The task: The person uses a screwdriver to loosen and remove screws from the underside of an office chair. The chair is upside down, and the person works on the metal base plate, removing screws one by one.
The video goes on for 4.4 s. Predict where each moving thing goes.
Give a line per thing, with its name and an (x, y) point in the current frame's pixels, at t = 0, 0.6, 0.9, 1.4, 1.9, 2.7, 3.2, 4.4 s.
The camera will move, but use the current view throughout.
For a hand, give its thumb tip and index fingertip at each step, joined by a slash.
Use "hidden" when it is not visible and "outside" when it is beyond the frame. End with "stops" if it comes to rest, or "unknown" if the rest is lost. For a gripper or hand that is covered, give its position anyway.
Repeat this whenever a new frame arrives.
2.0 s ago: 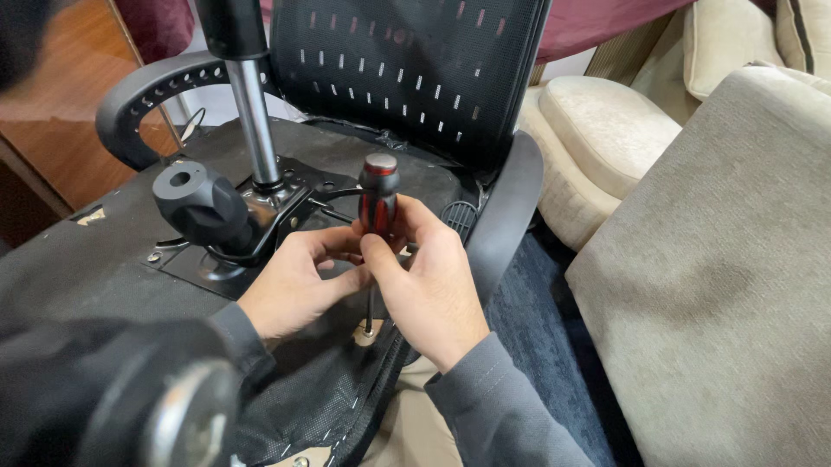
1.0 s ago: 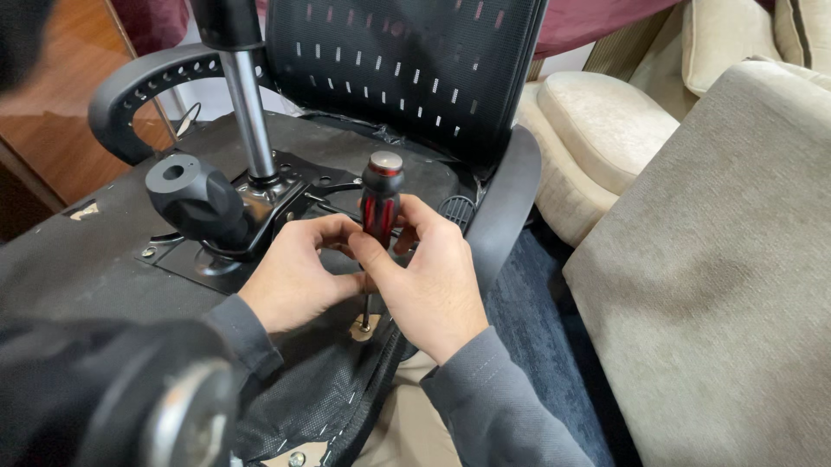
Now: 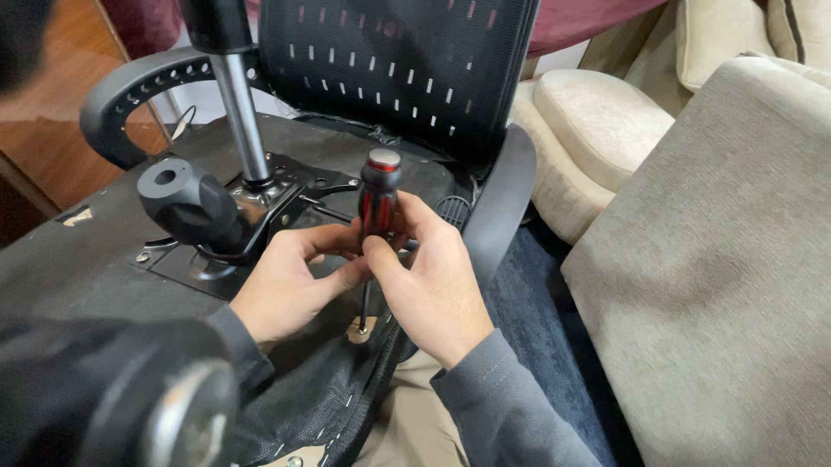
left hand: (371, 268)/(376, 248) (371, 286)/(373, 257) (369, 282)/(371, 255) (372, 271)/(382, 250) (369, 272)/(372, 256) (374, 272)/(377, 249) (373, 282)/(373, 256) (379, 280)/(378, 254)
right hand: (364, 242)/(362, 204) (360, 246)/(365, 205) (361, 255)/(369, 234) (369, 237)/(371, 203) (361, 239)/(355, 211) (357, 240)/(359, 209) (361, 252)/(364, 222) (363, 248)/(371, 220)

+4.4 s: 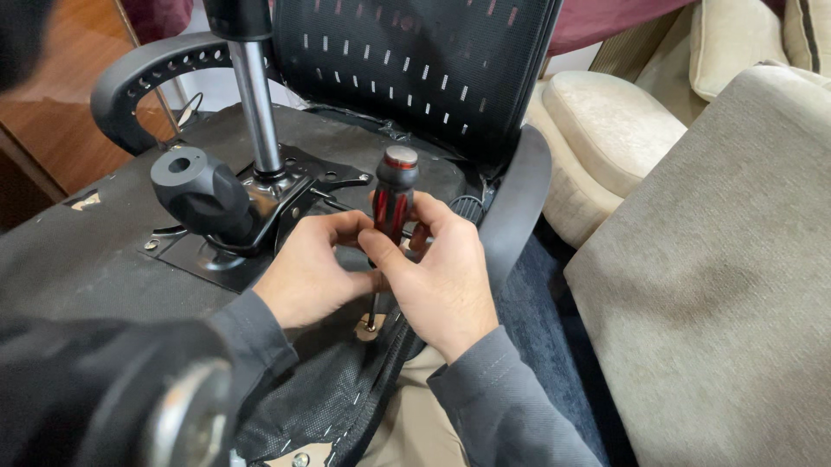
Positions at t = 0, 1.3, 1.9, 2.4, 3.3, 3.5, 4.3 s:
right hand: (370, 243)/(377, 215) (376, 234)/(376, 198) (362, 240)/(368, 209) (365, 239)/(371, 216) (377, 223)/(371, 188) (367, 235)/(372, 209) (367, 245)/(368, 221)

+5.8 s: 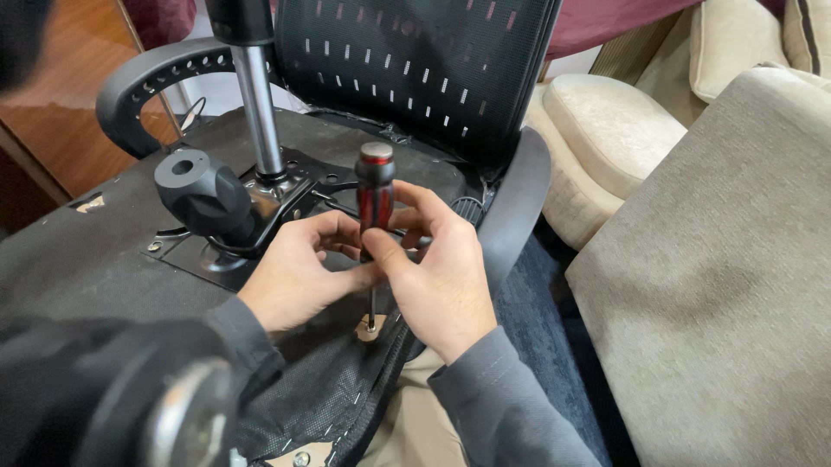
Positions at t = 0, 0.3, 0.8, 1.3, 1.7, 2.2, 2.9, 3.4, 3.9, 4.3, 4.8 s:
red and black screwdriver: (375, 209) (396, 214) (376, 214) (386, 212) (386, 207) (378, 209) (382, 210) (374, 213) (366, 218) (374, 212) (376, 210)
left hand: (380, 274)/(374, 247) (374, 278)/(376, 250) (379, 276)/(390, 248) (377, 273)/(387, 254) (380, 269)/(390, 244) (376, 269)/(382, 236) (378, 269)/(384, 241) (378, 269)/(386, 241) (371, 274)/(383, 248) (370, 269)/(380, 254) (363, 270)/(369, 242)
right hand: (373, 243)/(382, 194) (374, 236)/(380, 209) (367, 238)/(368, 202) (371, 236)/(372, 203) (371, 241)/(379, 205) (372, 240)/(375, 204) (370, 241)/(380, 191) (367, 239)/(373, 185) (364, 237)/(371, 187) (367, 232)/(368, 194) (358, 243)/(360, 221)

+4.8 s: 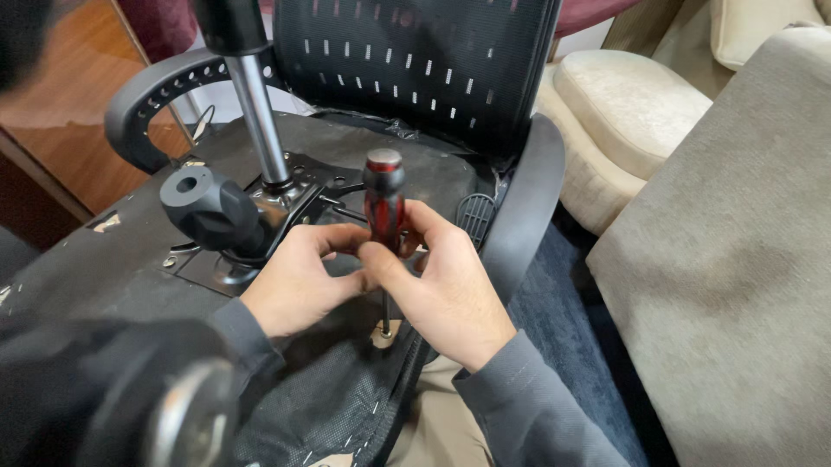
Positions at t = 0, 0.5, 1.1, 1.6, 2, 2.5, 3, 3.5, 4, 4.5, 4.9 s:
red and black screwdriver: (384, 218) (383, 224) (382, 218) (400, 215) (398, 214) (387, 217) (388, 216) (389, 227) (393, 229) (401, 224) (422, 227)
left hand: (374, 279)/(380, 249) (385, 288)/(395, 246) (382, 283)/(393, 248) (387, 280)/(394, 252) (389, 280)/(397, 259) (393, 281)/(400, 254) (390, 282)/(390, 258) (393, 288)/(399, 254) (392, 293)/(397, 259) (391, 278)/(395, 246) (401, 284)/(406, 257)
right hand: (367, 254)/(369, 231) (360, 253)/(365, 231) (365, 250)/(366, 222) (384, 238)/(380, 215) (378, 239)/(380, 204) (374, 246)/(372, 217) (371, 250)/(379, 220) (370, 257)/(377, 239) (371, 257)/(380, 235) (377, 248)/(395, 210) (396, 242)/(408, 198)

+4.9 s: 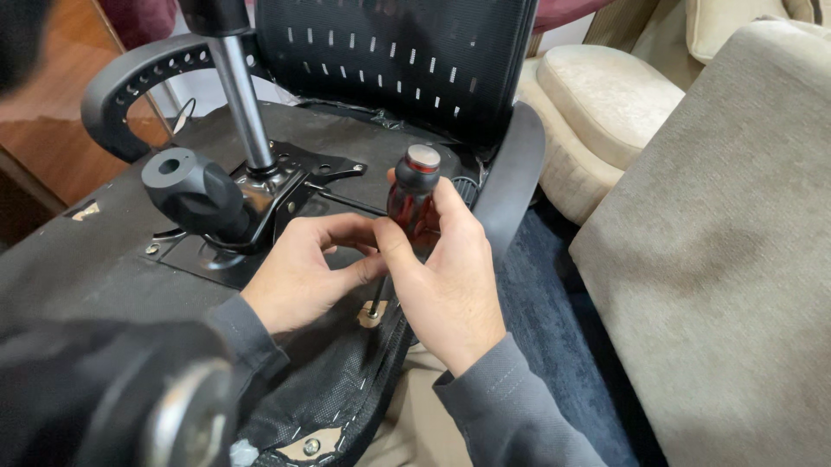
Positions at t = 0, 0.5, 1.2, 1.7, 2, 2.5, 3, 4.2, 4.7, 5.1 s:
red and black screwdriver: (406, 210) (407, 215) (426, 231) (396, 224) (390, 225) (382, 213) (371, 211) (394, 214) (387, 226) (377, 219)
left hand: (386, 269)/(391, 242) (390, 277)/(393, 246) (401, 285)/(400, 258) (387, 289)/(392, 265) (379, 291)/(387, 274) (371, 273)/(381, 260) (363, 273)/(377, 241) (383, 275)/(384, 243) (377, 285)/(381, 250) (363, 273)/(385, 260)
right hand: (381, 223)/(393, 180) (382, 226)/(393, 183) (386, 231)/(400, 202) (363, 244)/(381, 232) (355, 242)/(377, 219) (362, 242)/(378, 236) (344, 242)/(368, 213) (362, 244)/(369, 208) (358, 251)/(363, 219) (356, 242)/(363, 218)

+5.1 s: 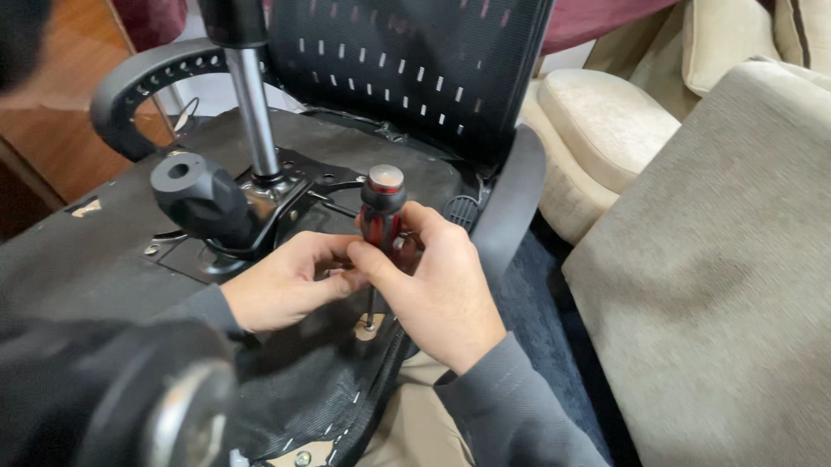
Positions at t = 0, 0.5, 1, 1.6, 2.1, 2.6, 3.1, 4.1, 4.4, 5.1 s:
red and black screwdriver: (379, 228) (385, 213) (392, 211) (396, 222) (381, 220) (368, 227) (356, 225) (400, 230) (383, 230) (394, 234)
left hand: (363, 281)/(385, 269) (371, 280)/(382, 242) (364, 259)/(383, 240) (380, 282)/(384, 247) (371, 280)/(383, 250) (379, 276)/(383, 262) (376, 267)/(379, 258) (412, 274)/(416, 263) (400, 274)/(405, 260) (394, 294)/(403, 244)
right hand: (359, 251)/(365, 228) (373, 239)/(385, 211) (381, 234)/(393, 204) (364, 231)/(408, 194) (363, 241)/(388, 214) (376, 256)/(393, 213) (415, 304)/(413, 256) (403, 293)/(410, 233) (427, 292)/(428, 228) (385, 254)/(384, 220)

